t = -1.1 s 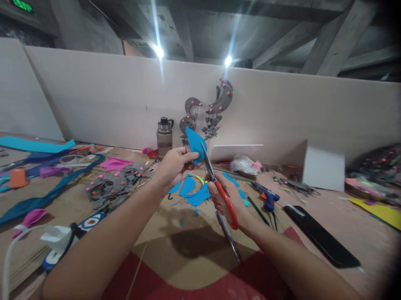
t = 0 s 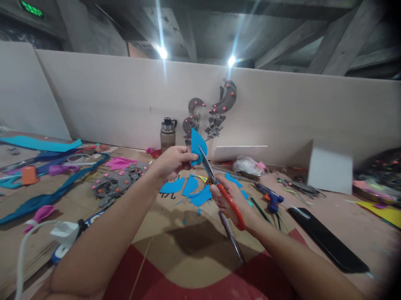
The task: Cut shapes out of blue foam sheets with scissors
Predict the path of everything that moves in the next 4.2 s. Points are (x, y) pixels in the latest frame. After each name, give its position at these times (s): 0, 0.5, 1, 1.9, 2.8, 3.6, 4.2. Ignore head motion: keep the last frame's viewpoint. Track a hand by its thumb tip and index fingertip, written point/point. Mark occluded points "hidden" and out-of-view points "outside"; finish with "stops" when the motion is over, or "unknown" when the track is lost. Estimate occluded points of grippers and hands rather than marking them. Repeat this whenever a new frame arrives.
left hand: (201, 157)/(197, 158) (198, 159)/(194, 159) (198, 159)/(193, 160) (200, 161)/(195, 161) (198, 162)/(195, 161) (197, 163)/(195, 162) (191, 158)/(185, 158)

